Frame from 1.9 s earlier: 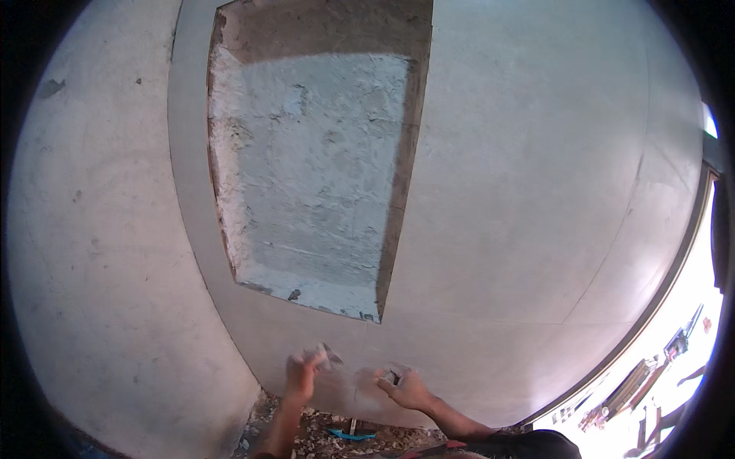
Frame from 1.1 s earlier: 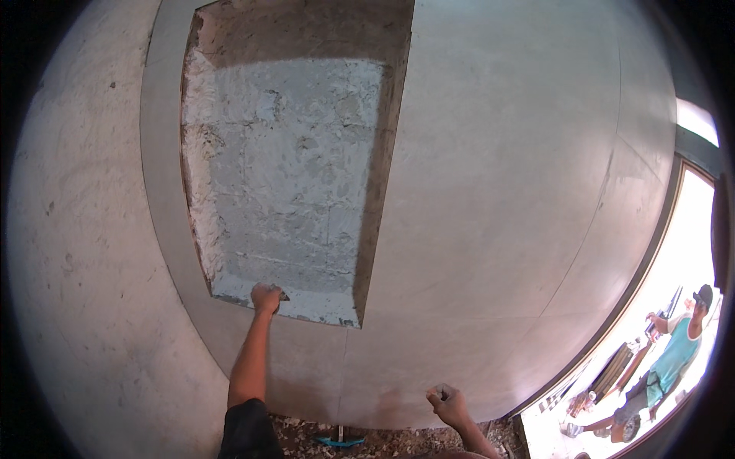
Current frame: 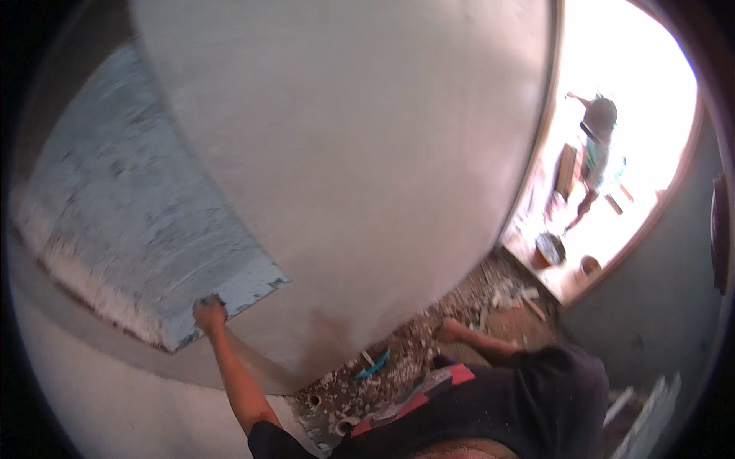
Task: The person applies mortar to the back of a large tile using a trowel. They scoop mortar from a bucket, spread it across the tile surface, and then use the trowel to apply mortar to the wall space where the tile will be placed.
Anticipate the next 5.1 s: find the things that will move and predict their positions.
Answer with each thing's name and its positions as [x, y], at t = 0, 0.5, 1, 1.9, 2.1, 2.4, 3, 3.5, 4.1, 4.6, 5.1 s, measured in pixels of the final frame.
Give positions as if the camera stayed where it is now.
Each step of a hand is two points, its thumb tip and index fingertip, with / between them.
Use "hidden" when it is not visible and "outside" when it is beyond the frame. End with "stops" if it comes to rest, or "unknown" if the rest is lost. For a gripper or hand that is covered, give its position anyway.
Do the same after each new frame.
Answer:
large square tile: [469, 247] [469, 247] [469, 247] [469, 247] [469, 247] [469, 247] [469, 247] [483, 252] [494, 261] [504, 272] [511, 281]
mortar trowel: hidden [514, 279] [514, 279] [514, 279] [514, 279] [514, 279] [514, 279] [514, 279] [514, 279] [514, 279] [532, 284]
small tile shard: [214, 301] [219, 301] [232, 288] [232, 288] hidden hidden hidden hidden hidden hidden hidden
left hand: [212, 296]/[203, 301] [193, 297]/[178, 304] [314, 356]/[300, 361] [466, 317]/[459, 320] [497, 336]/[482, 335] [515, 337]/[498, 338] [452, 262]/[436, 266] [466, 259]/[447, 268] [489, 264]/[475, 266] [499, 282]/[496, 282] [506, 300]/[503, 297]
right hand: [431, 336]/[436, 336] [499, 348]/[503, 353] [536, 322]/[535, 326] [555, 328]/[554, 331] [561, 303]/[561, 306] [552, 265]/[550, 266] [507, 209]/[509, 202] [510, 211]/[510, 207] [505, 281]/[502, 275] [492, 306]/[486, 303] [525, 307]/[523, 301]

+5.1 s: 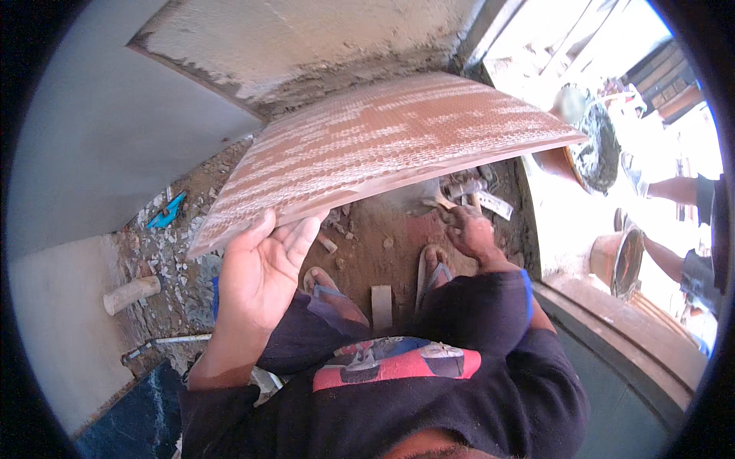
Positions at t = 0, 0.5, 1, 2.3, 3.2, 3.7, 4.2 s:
large square tile: [377, 140] [380, 170] [380, 172] [373, 175] [376, 159] stops
mortar trowel: [510, 186] [538, 220] [568, 206] [614, 102] [607, 117] [614, 118] [607, 126]
left hand: [266, 209]/[286, 187] [305, 262]/[319, 254] [314, 268]/[327, 266] [330, 253]/[341, 259] [484, 117]/[475, 114] [616, 101]/[607, 90] [608, 99]/[603, 96]
right hand: [452, 230]/[454, 213] [538, 237]/[545, 228] [566, 245]/[571, 243] [630, 137]/[638, 133] [643, 127]/[642, 127] [637, 130]/[639, 131] [629, 133]/[630, 133]

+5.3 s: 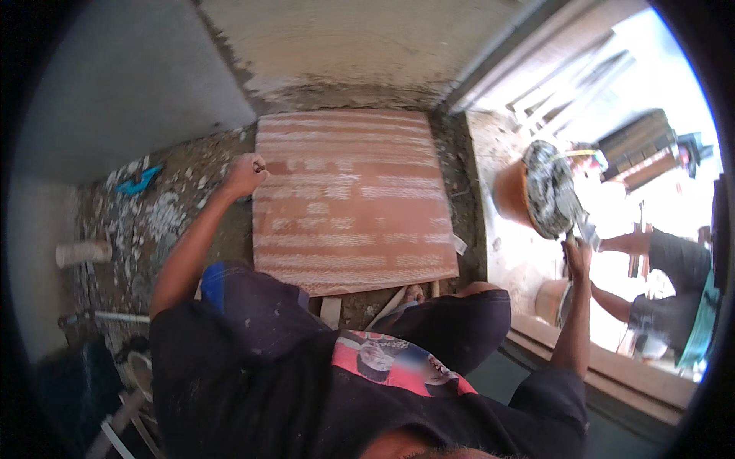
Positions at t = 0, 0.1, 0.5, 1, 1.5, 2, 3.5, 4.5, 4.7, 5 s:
large square tile: [350, 195] [350, 195] [350, 195] [350, 195] [350, 195] [350, 195] [344, 199] [306, 194] stops
mortar trowel: [575, 218] [569, 219] [474, 178] [288, 111] [293, 97] [285, 103] [283, 113] [286, 110] [289, 110] [280, 107]
left hand: [266, 175]/[260, 170] [246, 192]/[239, 190] [229, 217]/[212, 207] [251, 222]/[220, 216] [253, 225]/[221, 217] unknown
right hand: [566, 241]/[567, 247] [561, 250]/[560, 254] [493, 231]/[501, 214] [314, 124]/[324, 117] [312, 96]/[329, 83] [296, 108]/[312, 95] [299, 128]/[312, 114] [301, 115]/[316, 105] [306, 120]/[320, 108] [293, 113]/[310, 104]

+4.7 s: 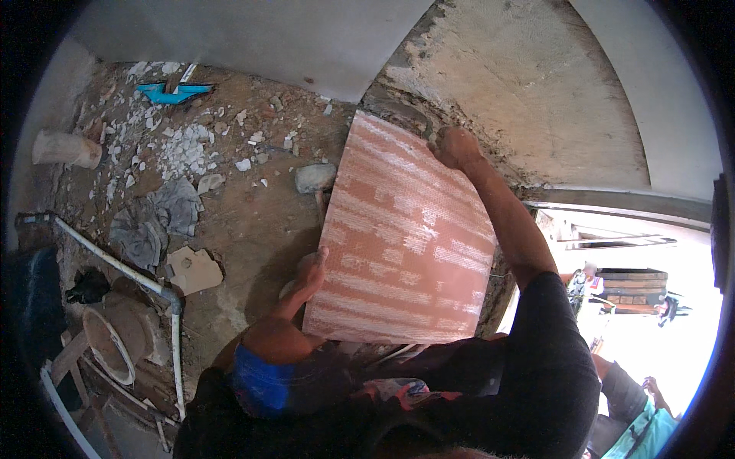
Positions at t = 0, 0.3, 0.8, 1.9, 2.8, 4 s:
large square tile: [403, 233] [406, 235] [403, 240] [400, 233] [413, 243] [479, 298]
mortar trowel: [413, 122] [406, 112] [415, 125] [389, 117] [571, 221] [558, 321]
left hand: [331, 296]/[330, 266] [333, 295]/[332, 264] [321, 286]/[320, 269] [324, 248]/[323, 261] [321, 241]/[305, 236] [510, 222]/[510, 209]
right hand: [428, 147]/[444, 141] [420, 129]/[436, 130] [430, 151]/[446, 144] [401, 134]/[413, 133] [567, 275]/[576, 268] [554, 337]/[554, 338]

